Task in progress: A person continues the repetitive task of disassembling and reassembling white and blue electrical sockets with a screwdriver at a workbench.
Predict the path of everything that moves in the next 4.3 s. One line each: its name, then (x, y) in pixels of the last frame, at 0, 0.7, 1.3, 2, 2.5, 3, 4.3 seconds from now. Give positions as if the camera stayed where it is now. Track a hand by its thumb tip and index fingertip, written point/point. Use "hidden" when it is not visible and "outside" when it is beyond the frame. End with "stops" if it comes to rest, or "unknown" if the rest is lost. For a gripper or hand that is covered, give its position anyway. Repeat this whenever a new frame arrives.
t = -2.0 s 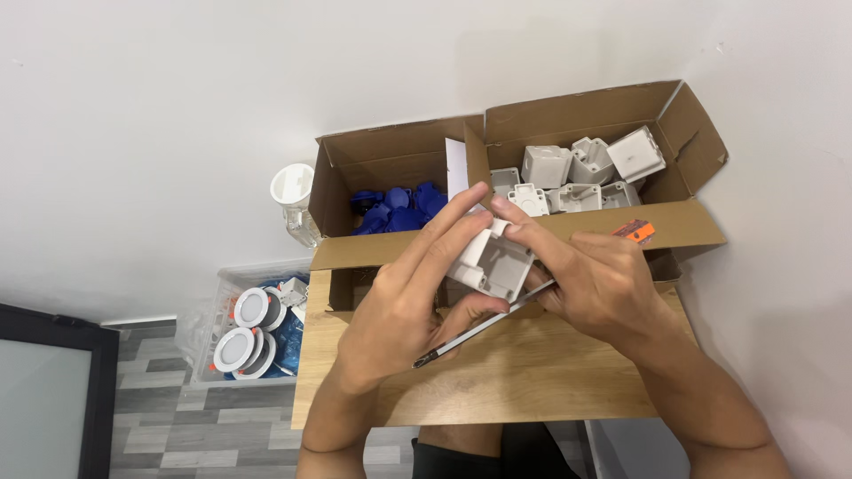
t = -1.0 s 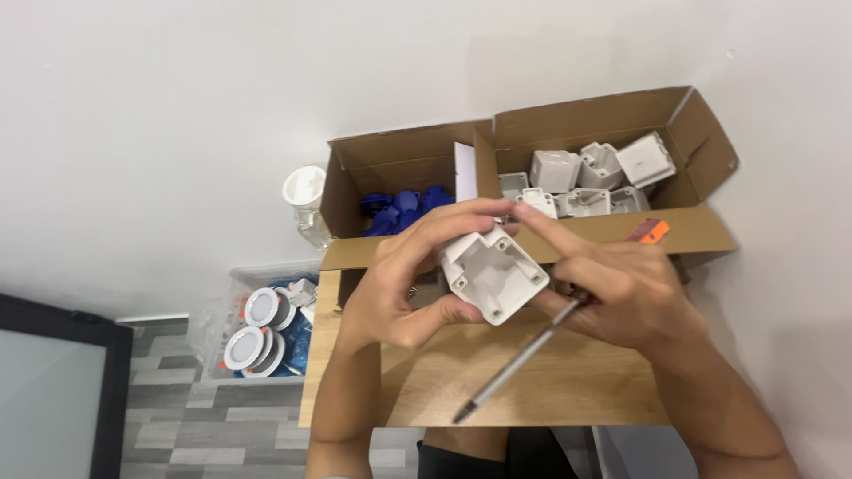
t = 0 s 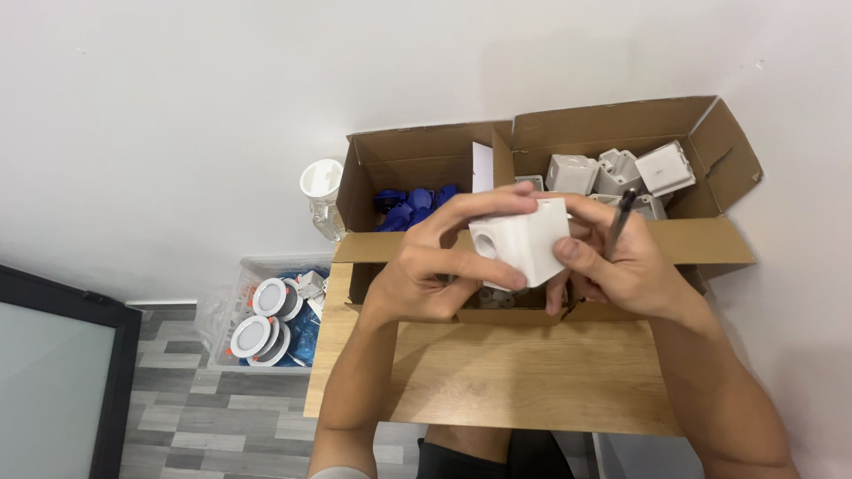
white plastic socket housing: (522, 242) (538, 237) (524, 257) (521, 263) (520, 265) (520, 263) (665, 132)
orange-handled screwdriver: (611, 246) (621, 251) (610, 260) (608, 264) (607, 264) (608, 263) (742, 188)
left hand: (498, 252)/(521, 286) (466, 277)/(485, 291) (531, 299)/(501, 246) (523, 303)/(495, 247) (528, 304)/(495, 248) (522, 301)/(498, 248) (471, 230)/(451, 239)
right hand: (555, 245)/(522, 198) (554, 267)/(563, 194) (550, 276)/(554, 215) (546, 283)/(548, 223) (546, 285)/(547, 222) (546, 285)/(548, 222) (662, 165)/(714, 99)

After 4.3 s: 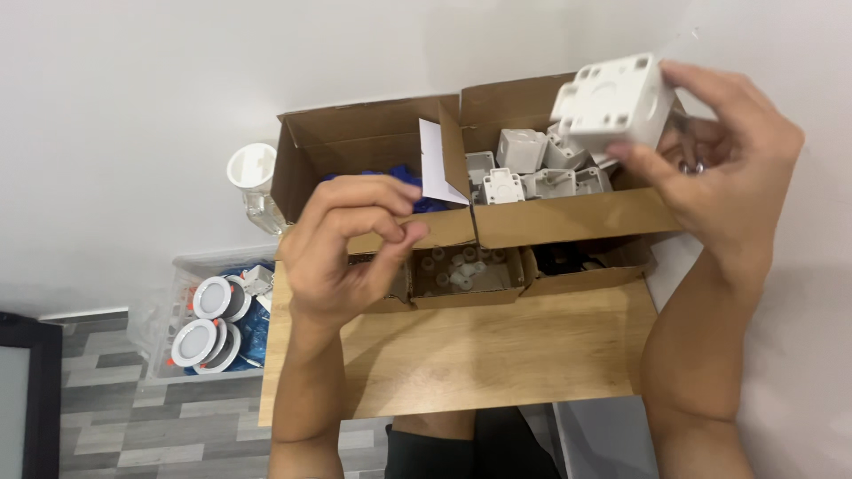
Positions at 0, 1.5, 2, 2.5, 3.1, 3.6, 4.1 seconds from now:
orange-handled screwdriver: (688, 160) (507, 317) (528, 344) (555, 323) (555, 327) (549, 327) (553, 321)
white socket with blue cover: hidden hidden hidden hidden (282, 321) (202, 370) (431, 367)
left hand: (419, 223)/(397, 234) (117, 305)/(127, 299) (290, 313)/(276, 312) (327, 309)/(285, 300) (293, 314)/(274, 323) (223, 367)/(177, 358) (461, 380)/(421, 335)
right hand: (612, 139)/(661, 68) (514, 324)/(492, 316) (515, 332)/(508, 333) (538, 315)/(533, 314) (537, 314)/(530, 314) (534, 321)/(530, 320) (432, 393)/(443, 345)

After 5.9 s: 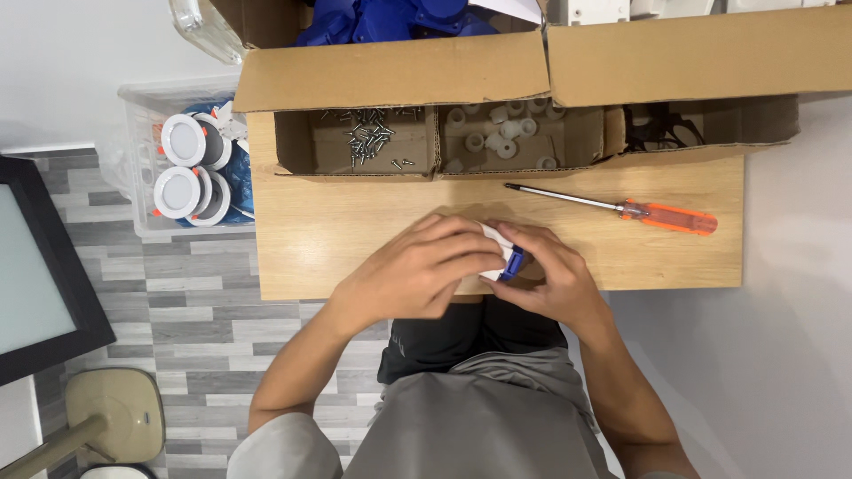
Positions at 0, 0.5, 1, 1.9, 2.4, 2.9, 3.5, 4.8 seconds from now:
orange-handled screwdriver: (612, 208) (612, 208) (612, 208) (612, 208) (612, 208) (612, 208) (614, 209) (616, 286)
small white plastic cable gland cap: (478, 248) (477, 248) (476, 248) (388, 186) (474, 187) hidden hidden hidden
left hand: (461, 257)/(502, 265) (513, 287)/(513, 251) (493, 261)/(484, 238) (366, 196)/(411, 162) (490, 197)/(481, 197) (492, 169)/(493, 171) (522, 297)/(510, 257) (503, 265)/(495, 227)
right hand: (480, 274)/(498, 225) (486, 280)/(507, 236) (481, 276)/(500, 228) (485, 280)/(503, 230) (484, 281)/(502, 231) (486, 279)/(500, 228) (650, 234)/(677, 205) (696, 297)/(686, 286)

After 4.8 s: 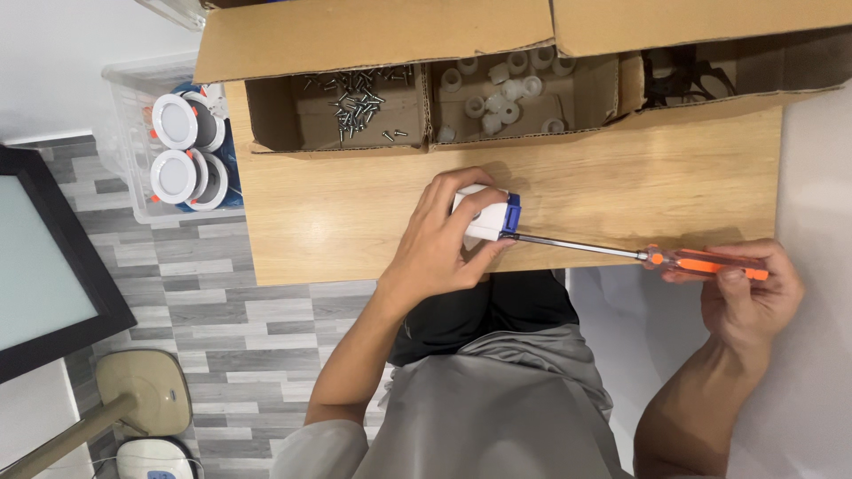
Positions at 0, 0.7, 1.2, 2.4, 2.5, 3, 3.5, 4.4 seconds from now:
right hand: (728, 265)/(715, 253) (703, 291)/(702, 251) (678, 279)/(697, 270) (686, 266)/(688, 256) (683, 275)/(693, 261) (688, 262)/(685, 262) (699, 280)/(701, 242) (709, 256)/(676, 268)

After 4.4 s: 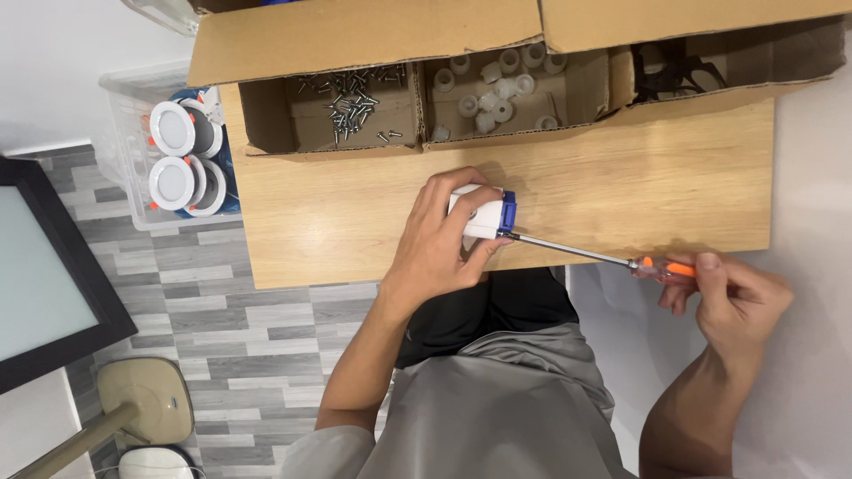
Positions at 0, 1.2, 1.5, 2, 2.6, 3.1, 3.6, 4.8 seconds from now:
orange-handled screwdriver: (626, 263) (634, 259) (628, 263) (636, 258) (645, 260) (668, 250) (662, 233) (639, 253)
small metal screw: (503, 234) (504, 233) (505, 233) (507, 233) (511, 234) (413, 160) hidden hidden
left hand: (508, 234)/(495, 194) (509, 235)/(496, 193) (508, 233)/(497, 193) (501, 236)/(499, 192) (511, 236)/(498, 192) (409, 167)/(402, 167) (467, 221)/(441, 205) (500, 249)/(506, 220)
right hand: (705, 251)/(673, 265) (681, 282)/(703, 275) (702, 257)/(680, 259) (680, 282)/(703, 275) (689, 289)/(709, 300) (716, 277)/(737, 276) (739, 259)/(747, 245) (722, 264)/(727, 254)

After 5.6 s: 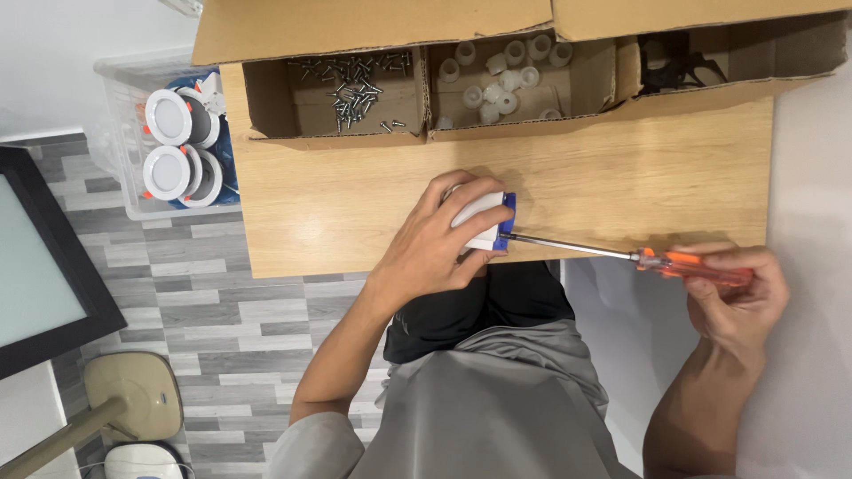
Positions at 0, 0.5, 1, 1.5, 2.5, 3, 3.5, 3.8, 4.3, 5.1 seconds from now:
left hand: (494, 240)/(509, 215) (494, 241)/(508, 217) (499, 243)/(509, 215) (504, 247)/(510, 215) (506, 264)/(513, 227) (506, 263)/(513, 226) (494, 257)/(510, 229) (496, 252)/(510, 224) (492, 245)/(505, 221) (509, 234)/(510, 232)
right hand: (693, 281)/(714, 265) (687, 267)/(678, 254) (686, 293)/(684, 250) (663, 275)/(683, 283) (682, 268)/(675, 265) (702, 271)/(671, 291) (722, 286)/(690, 264) (681, 291)/(700, 282) (685, 256)/(684, 249) (682, 274)/(705, 281)

